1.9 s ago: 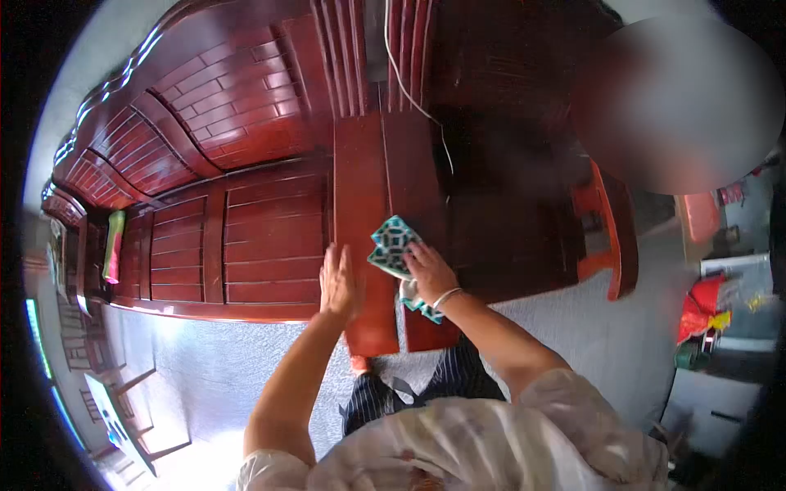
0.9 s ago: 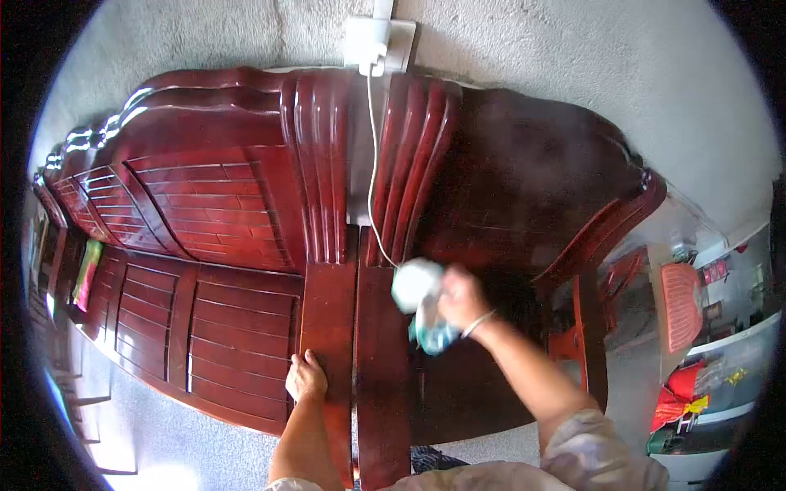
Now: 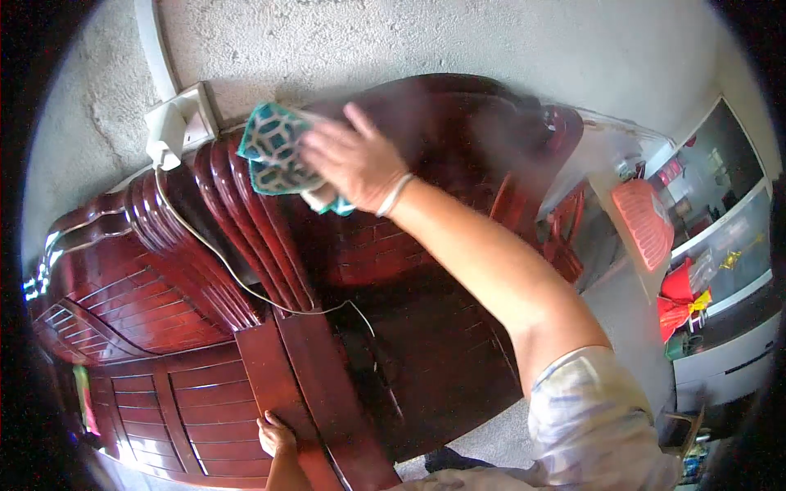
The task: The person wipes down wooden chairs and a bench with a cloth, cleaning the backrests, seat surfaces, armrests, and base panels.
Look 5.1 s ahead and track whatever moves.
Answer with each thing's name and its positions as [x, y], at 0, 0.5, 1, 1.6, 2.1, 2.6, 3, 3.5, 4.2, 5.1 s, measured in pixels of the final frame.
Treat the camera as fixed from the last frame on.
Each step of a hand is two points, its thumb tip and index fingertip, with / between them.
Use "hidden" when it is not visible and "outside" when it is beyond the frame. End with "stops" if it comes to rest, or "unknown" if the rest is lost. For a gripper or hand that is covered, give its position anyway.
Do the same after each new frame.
teal and white patterned cloth: [282, 153] [331, 123] [401, 95] [544, 107] [562, 110] [570, 135] [561, 152] [526, 262] [500, 211] [363, 333]
white charging cable: [243, 285] [243, 285] [243, 285] [243, 285] [243, 285] [243, 285] [243, 285] [243, 285] [243, 285] [287, 297]
left hand: [265, 412]/[263, 419] [266, 415]/[265, 423] [265, 412]/[264, 420] outside outside outside outside [330, 433]/[306, 436] [335, 430]/[310, 435] [339, 429]/[311, 435]
right hand: [324, 173]/[312, 156] [349, 127]/[358, 128] [416, 126]/[418, 100] [541, 130]/[546, 117] [570, 110]/[566, 103] [564, 151]/[578, 132] [549, 152]/[575, 133] [523, 277]/[528, 257] [502, 210]/[503, 197] [342, 320]/[328, 300]

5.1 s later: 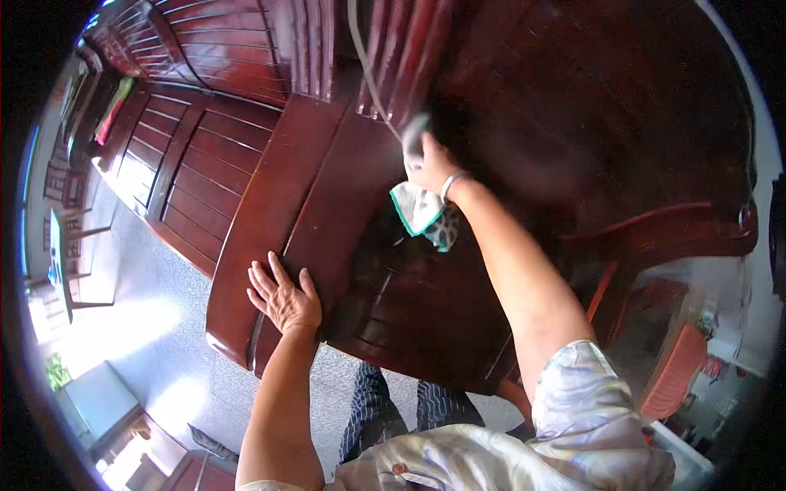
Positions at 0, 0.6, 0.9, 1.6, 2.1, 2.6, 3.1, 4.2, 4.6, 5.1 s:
teal and white patterned cloth: [420, 199] [108, 228] [58, 188] outside [426, 123] [405, 169] hidden hidden [362, 372] [446, 304]
white charging cable: [377, 101] hidden hidden [282, 3] hidden hidden hidden hidden hidden hidden
left hand: [301, 272]/[268, 254] [302, 272]/[269, 259] [301, 276]/[268, 258] [299, 273]/[265, 255] [302, 274]/[270, 252] [298, 270]/[267, 249] [296, 269]/[266, 249] [302, 265]/[269, 249] [310, 267]/[277, 252] [403, 460]/[402, 449]
right hand: [413, 167]/[417, 136] [71, 199]/[73, 152] unknown

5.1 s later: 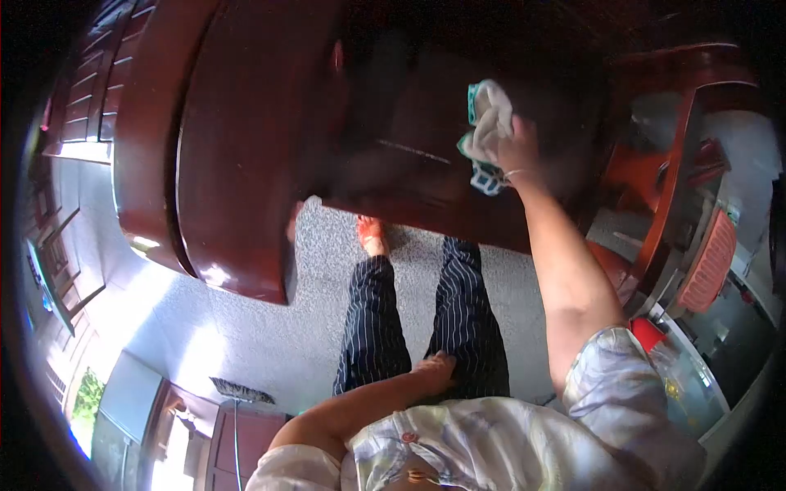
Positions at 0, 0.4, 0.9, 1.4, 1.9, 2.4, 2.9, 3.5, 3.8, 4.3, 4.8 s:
teal and white patterned cloth: [486, 129] [486, 130] [460, 3] [380, 21] [527, 42] [541, 42] [531, 41] outside outside [608, 54] outside
left hand: [453, 377]/[447, 360] [453, 399]/[451, 407] [386, 382]/[368, 366] [402, 370]/[401, 368] [412, 324]/[413, 322] [418, 274]/[424, 267] [455, 69]/[426, 35] [450, 77]/[424, 37] stops
right hand: [507, 140]/[510, 120] [500, 140]/[509, 122] [478, 7]/outside [390, 69]/[383, 65] [515, 65]/[522, 52] [533, 72]/[540, 63] [521, 70]/[531, 57] outside outside [593, 51]/[605, 52] outside

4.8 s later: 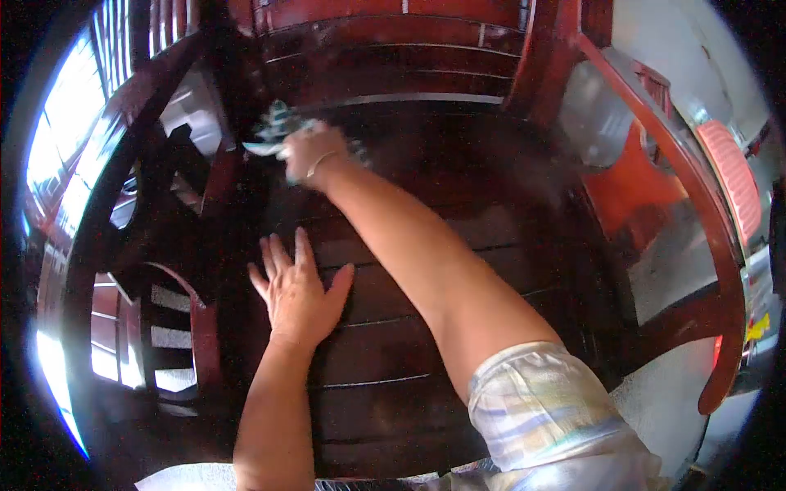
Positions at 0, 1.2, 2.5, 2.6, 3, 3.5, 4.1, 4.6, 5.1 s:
teal and white patterned cloth: [282, 133] [595, 106] [517, 114] [514, 114] [537, 181] [577, 387] [575, 325] [571, 359] [539, 263]
right hand: [296, 157]/[297, 150] [592, 120]/[591, 126] [505, 123]/[509, 124] [509, 132]/[512, 130] [523, 206]/[535, 217] [564, 386]/[576, 391] [569, 373]/[575, 354] [562, 400]/[575, 384] [551, 302]/[555, 278]

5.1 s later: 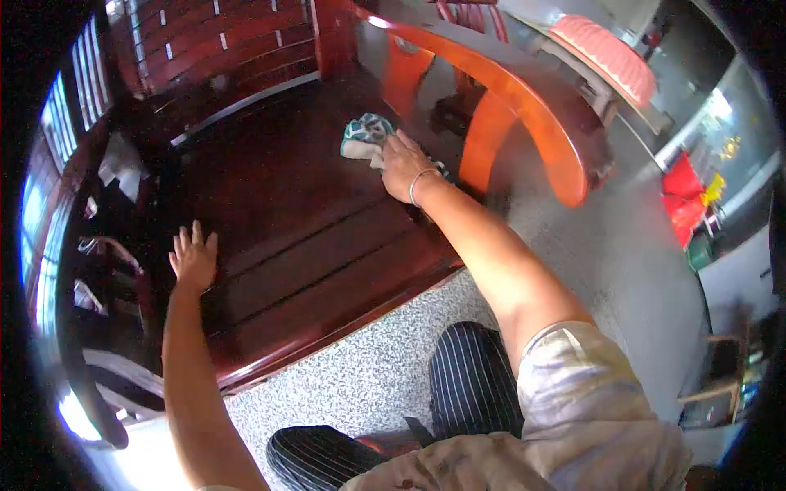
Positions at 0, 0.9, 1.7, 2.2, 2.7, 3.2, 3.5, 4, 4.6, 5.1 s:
teal and white patterned cloth: [368, 140] [476, 261] [495, 243] [492, 168] [503, 267] [413, 294] [404, 310] [374, 324] [501, 181] [518, 234]
left hand: [216, 242]/[195, 225] [256, 314]/[226, 300] unknown
right hand: [391, 163]/[390, 148] [505, 269]/[499, 257] [497, 247]/[499, 225] [491, 189]/[502, 154] [504, 271]/[501, 259] [430, 311]/[420, 306] [426, 319]/[417, 311] [379, 316]/[377, 319] [518, 166]/[508, 158] [542, 223]/[529, 213]

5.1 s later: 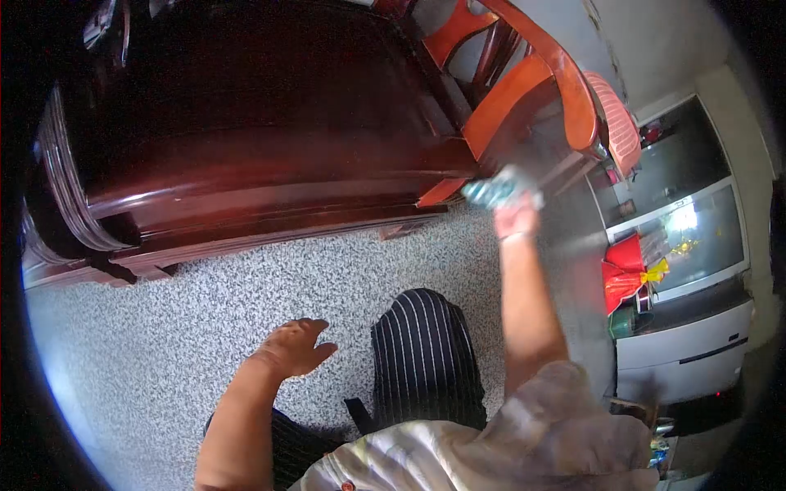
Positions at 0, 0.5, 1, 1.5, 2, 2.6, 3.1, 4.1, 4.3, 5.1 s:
teal and white patterned cloth: [501, 190] [486, 160] [356, 221] [176, 231] [401, 213] [142, 256] [109, 271] [75, 208] [147, 191] [186, 174]
left hand: [333, 346]/[323, 324] [345, 355]/[335, 334] [336, 369]/[323, 353] [339, 384]/[341, 365] [345, 382]/[331, 370] [334, 392]/[348, 370] [340, 374]/[357, 355] [331, 387]/[321, 373] [342, 390]/[330, 372] [340, 382]/[329, 356]
right hand: [527, 186]/[517, 174] [466, 188]/[478, 165] [335, 230]/[346, 225] [187, 271]/[188, 264] [398, 207]/[414, 197] [145, 281]/[146, 263] [123, 275]/[112, 253] [90, 214]/[81, 198] [176, 198]/[159, 179] [218, 190]/[213, 154]

